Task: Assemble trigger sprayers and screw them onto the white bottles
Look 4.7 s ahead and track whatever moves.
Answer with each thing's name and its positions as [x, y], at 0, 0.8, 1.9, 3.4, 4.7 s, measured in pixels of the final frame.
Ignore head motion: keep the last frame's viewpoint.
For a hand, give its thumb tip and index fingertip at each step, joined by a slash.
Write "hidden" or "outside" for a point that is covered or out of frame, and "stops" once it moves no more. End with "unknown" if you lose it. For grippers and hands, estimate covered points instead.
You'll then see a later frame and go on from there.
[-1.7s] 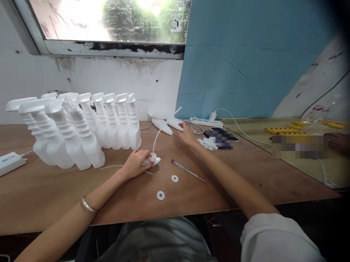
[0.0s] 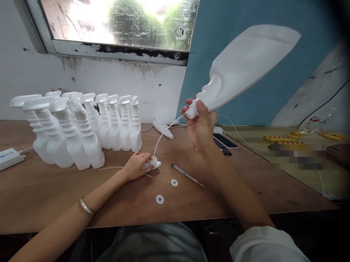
white trigger sprayer head: [153, 163] [153, 163] [143, 152] [143, 157] [143, 157]
thin white dip tube: [166, 130] [161, 139] hidden hidden hidden
white plastic bottle: [243, 67] hidden [197, 141] [187, 144] [185, 144]
left hand: [153, 166]/[151, 163] [152, 166]/[151, 163] [150, 154]/[143, 145] [151, 152]/[148, 152] [153, 156]/[154, 156]
right hand: [200, 100]/[192, 101] [175, 117]/[175, 113] [161, 154]/[159, 144] [158, 158]/[157, 149] [159, 157]/[157, 149]

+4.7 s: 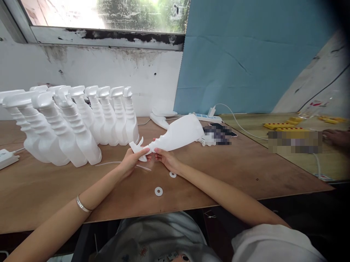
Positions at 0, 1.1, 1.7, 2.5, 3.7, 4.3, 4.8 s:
white trigger sprayer head: [139, 151] [140, 151] [145, 158] [148, 173] [138, 157] [115, 110] [100, 100]
white plastic bottle: [178, 134] [181, 134] [171, 136] [156, 142] [150, 140] [133, 135] [114, 137]
left hand: [150, 149]/[151, 150] [148, 147]/[151, 145] [153, 160]/[154, 141] [154, 165]/[156, 152] [148, 157]/[145, 145] [131, 119]/[128, 108] [113, 107]/[114, 101]
right hand: [156, 150]/[153, 142] [159, 152]/[157, 136] [159, 145]/[158, 149] [157, 151]/[147, 155] [155, 146]/[149, 152] [158, 146]/[162, 144] [147, 170]/[145, 166]

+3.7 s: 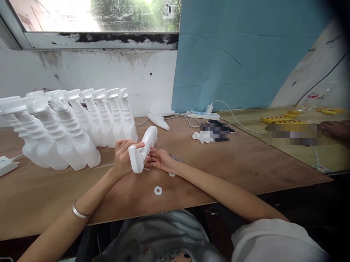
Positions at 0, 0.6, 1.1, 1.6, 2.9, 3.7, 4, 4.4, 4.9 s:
white trigger sprayer head: [136, 158] [110, 112] [95, 103] [92, 102] stops
white plastic bottle: [148, 140] [130, 136] [111, 139] [107, 139] stops
white trigger sprayer head: [200, 137] [200, 137] [200, 137] [200, 137] [200, 137] [162, 147] [156, 153] [154, 158] [155, 157]
thin white dip tube: [112, 164] [112, 164] [112, 164] [121, 165] [110, 173] stops
white ring washer: [158, 191] [158, 191] [158, 191] [158, 191] [158, 191] [159, 173] [150, 155] stops
left hand: [146, 157]/[143, 146] [126, 120]/[124, 109] [109, 109]/[109, 103] [103, 107]/[90, 97] [142, 157]/[146, 155] [162, 174]/[157, 172] [152, 154]/[148, 155] stops
right hand: [153, 146]/[148, 153] [156, 146]/[160, 144] [146, 170]/[144, 166] [147, 170]/[144, 168] [184, 135]/[184, 129] [164, 149]/[158, 147] [155, 157]/[152, 148] [151, 162]/[148, 152] [151, 160]/[151, 155]

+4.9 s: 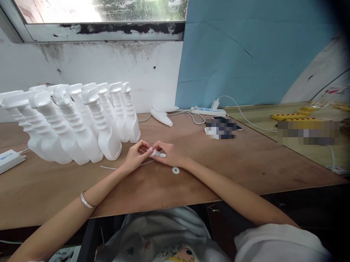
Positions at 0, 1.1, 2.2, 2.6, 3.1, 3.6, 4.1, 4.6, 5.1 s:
white trigger sprayer head: [157, 154] [155, 153] [156, 152] [156, 153] [156, 153] [156, 153] [153, 153] [152, 152] [148, 149]
left hand: [154, 150]/[150, 150] [154, 157]/[152, 152] [155, 156]/[152, 153] [154, 157]/[151, 153] [154, 158]/[153, 151] [154, 158]/[153, 153] [154, 159]/[154, 153] [152, 160]/[153, 148] [149, 154]/[148, 148]

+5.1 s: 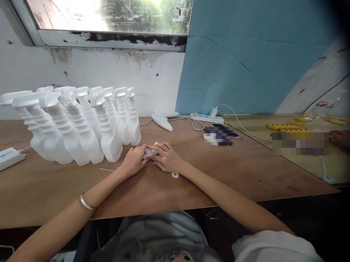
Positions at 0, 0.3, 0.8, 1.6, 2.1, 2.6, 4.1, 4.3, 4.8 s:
thin white dip tube: [111, 170] [111, 170] [151, 160] [186, 117] [163, 129] [164, 129] [146, 128] [142, 130] [140, 132]
right hand: [153, 162]/[153, 160] [155, 157]/[155, 157] [158, 158]/[158, 157] [167, 139]/[168, 137] [156, 148]/[159, 145] [155, 149]/[158, 146] [154, 148]/[156, 151] stops

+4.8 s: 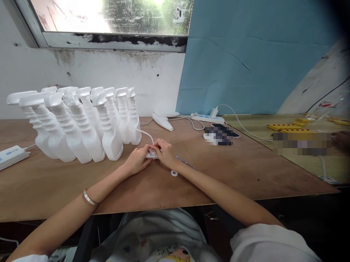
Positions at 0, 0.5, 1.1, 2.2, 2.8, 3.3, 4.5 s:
white trigger sprayer head: [152, 154] [155, 154] [158, 159] [156, 177] [157, 174] [143, 155] [143, 154]
thin white dip tube: [140, 131] [146, 122] [153, 121] [177, 146] [173, 146] hidden hidden
white plastic bottle: [163, 122] [163, 122] [160, 121] [189, 117] [185, 116] [175, 123] [178, 128]
left hand: [152, 158]/[151, 152] [152, 159]/[153, 151] [153, 161]/[157, 152] [156, 170]/[158, 170] [156, 166]/[159, 165] [144, 144]/[147, 146] [143, 143]/[149, 146]
right hand: [153, 146]/[154, 150] [162, 141]/[160, 139] [162, 128]/[167, 121] [190, 121]/[187, 120] [185, 120]/[183, 119] [158, 140]/[158, 129] [155, 146]/[155, 139]

